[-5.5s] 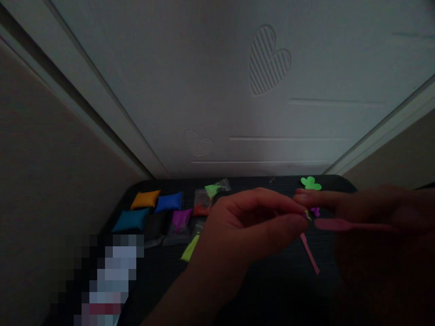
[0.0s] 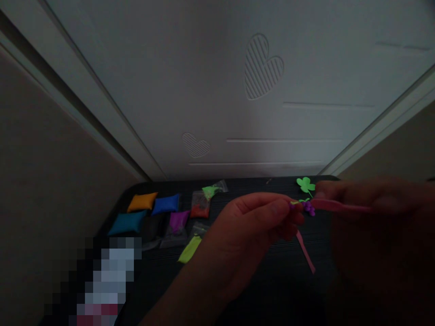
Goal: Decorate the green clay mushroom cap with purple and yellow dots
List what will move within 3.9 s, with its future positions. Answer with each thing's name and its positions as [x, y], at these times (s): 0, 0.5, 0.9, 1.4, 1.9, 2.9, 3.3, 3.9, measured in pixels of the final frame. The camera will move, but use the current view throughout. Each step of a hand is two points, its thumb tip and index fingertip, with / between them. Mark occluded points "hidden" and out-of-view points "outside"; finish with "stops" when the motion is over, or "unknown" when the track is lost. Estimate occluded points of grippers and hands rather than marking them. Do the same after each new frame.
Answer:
thin pink sculpting spatula: hidden [377, 272] [247, 279] [240, 271] stops
tiny purple and yellow clay dot: [294, 204] [247, 170] [251, 174] [273, 186] [273, 185] [272, 185] [273, 186] [289, 185]
left hand: [285, 204]/[299, 207] [243, 174]/[250, 175] [247, 177]/[253, 176] [266, 190]/[274, 188] [267, 192]/[277, 187] [265, 190]/[275, 185] [267, 191]/[271, 188] [269, 192]/[273, 187]

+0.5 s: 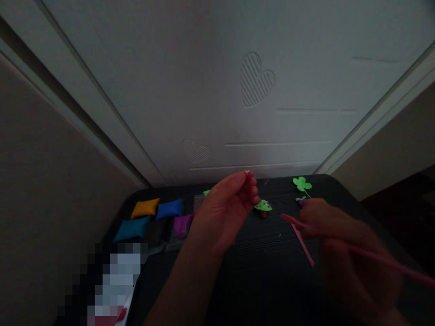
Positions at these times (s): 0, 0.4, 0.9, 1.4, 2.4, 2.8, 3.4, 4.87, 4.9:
thin pink sculpting spatula: [357, 249] [251, 275] [244, 269] stops
tiny purple and yellow clay dot: [247, 172] [251, 176] [271, 185] [271, 184] [271, 184] [271, 185] [285, 183] [309, 213] [309, 213]
left hand: [244, 176]/[250, 176] [248, 179]/[253, 178] [265, 189]/[272, 187] [266, 190]/[275, 186] [264, 189]/[273, 184] [266, 190]/[269, 187] [268, 190]/[271, 186] [264, 218]/[270, 187] [264, 218]/[270, 188]
right hand: [316, 253]/[297, 242] [246, 272]/[239, 259] [288, 219]/[286, 211] [275, 197]/[275, 189] [275, 197]/[274, 188] [275, 197]/[274, 189] [289, 194]/[287, 188] [314, 217]/[311, 216] [313, 217]/[310, 216]

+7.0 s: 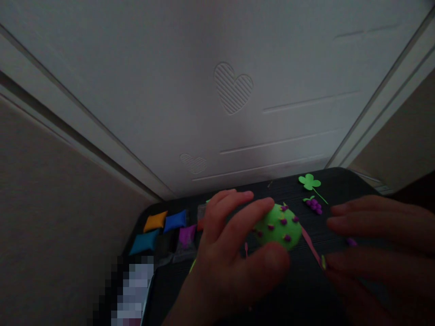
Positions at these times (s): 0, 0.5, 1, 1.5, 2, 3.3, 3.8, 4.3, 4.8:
green clay mushroom with dots: [280, 228] [260, 209] [261, 216] [254, 215] [258, 215] [259, 212] [268, 216] stops
tiny purple and yellow clay dot: [324, 263] [303, 247] [287, 235] [279, 276] [278, 267] [304, 251] hidden hidden hidden
left hand: [276, 238]/[283, 210] [272, 231]/[288, 198] [273, 238]/[247, 181] [261, 240]/[235, 184] [264, 245]/[240, 186] [256, 227]/[263, 204] [275, 239]/[281, 233] [277, 239]/[286, 232] [272, 233]/[287, 224]
right hand: [332, 270]/[334, 267] [289, 239]/[282, 227] [298, 250]/[290, 237] [290, 274]/[280, 269] [286, 270]/[281, 271] [309, 264]/[301, 257] [295, 241]/[286, 229] [291, 240]/[286, 229] [294, 238]/[290, 229]

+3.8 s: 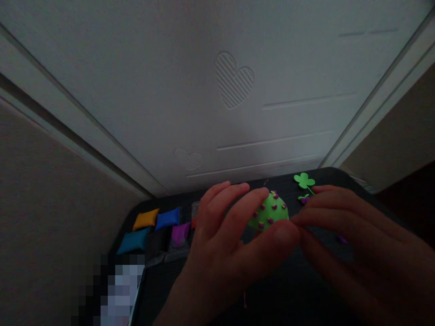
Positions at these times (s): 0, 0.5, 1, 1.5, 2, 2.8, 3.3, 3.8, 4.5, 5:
green clay mushroom with dots: [270, 212] [271, 212] [270, 211] [278, 212] [265, 209] [266, 212] [264, 213] [279, 223] [277, 220] [276, 220]
left hand: [277, 236]/[287, 228] [279, 235]/[291, 228] [273, 229]/[292, 219] [275, 227]/[281, 184] [273, 224]/[292, 202] [275, 228]/[296, 204] [273, 231]/[286, 192] [276, 236]/[283, 185] [272, 237]/[274, 186] [275, 239]/[274, 185]
right hand: [299, 237]/[290, 225] [295, 236]/[290, 225] [297, 234]/[294, 225] [296, 235]/[286, 219] [296, 231]/[289, 220] [295, 227]/[286, 216] [296, 238]/[286, 219] [292, 231]/[282, 215] [289, 226]/[279, 216] [287, 227]/[278, 216]

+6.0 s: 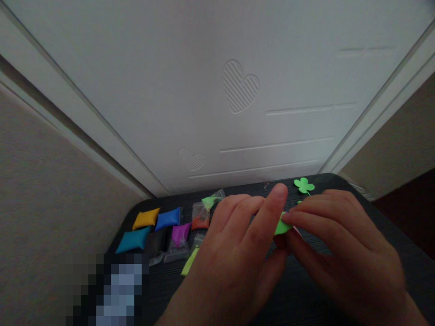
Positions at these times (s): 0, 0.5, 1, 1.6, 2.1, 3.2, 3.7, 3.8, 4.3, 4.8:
green clay mushroom with dots: [281, 225] [276, 216] [272, 208] [269, 221] [275, 222] [276, 224] [275, 222] [275, 223] [274, 216] [280, 204]
left hand: [277, 242]/[282, 188] [273, 237]/[272, 187] [266, 249]/[233, 177] [246, 226]/[214, 167] [250, 229]/[222, 170] [251, 228]/[234, 178] [251, 226]/[235, 178] [251, 225]/[236, 179] [251, 218]/[236, 176] [229, 213]/[214, 178]
right hand: [288, 229]/[284, 222] [287, 240]/[282, 233] [282, 226]/[280, 220] [280, 233]/[276, 221] [284, 235]/[283, 209] [281, 232]/[270, 206] [284, 231]/[273, 206] [284, 231]/[274, 206] [281, 227]/[276, 209] [285, 212]/[272, 199]

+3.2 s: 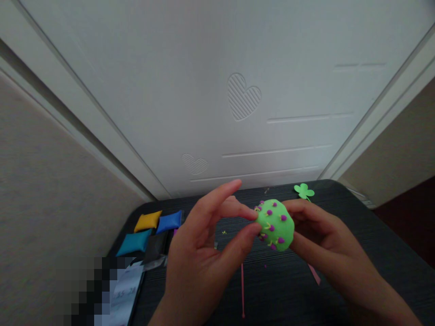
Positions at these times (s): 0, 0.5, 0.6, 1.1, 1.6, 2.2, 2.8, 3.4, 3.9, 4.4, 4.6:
green clay mushroom with dots: [275, 225] [275, 224] [275, 225] [274, 219] [280, 208] [272, 217] [262, 227] [257, 240] [255, 234] [253, 240] [255, 237]
left hand: [252, 230]/[238, 182] [253, 227]/[239, 182] [252, 226]/[239, 183] [252, 220]/[239, 180] [231, 215]/[219, 182] [236, 232]/[233, 208] [239, 236]/[249, 238] [247, 241]/[249, 234] [247, 244]/[250, 236] stops
right hand: [281, 235]/[270, 209] [284, 233]/[273, 210] [284, 234]/[274, 209] [281, 230]/[276, 212] [285, 215]/[272, 202] [281, 227]/[267, 220] [271, 233]/[259, 226] [261, 244]/[254, 234] [260, 241]/[252, 232] stops

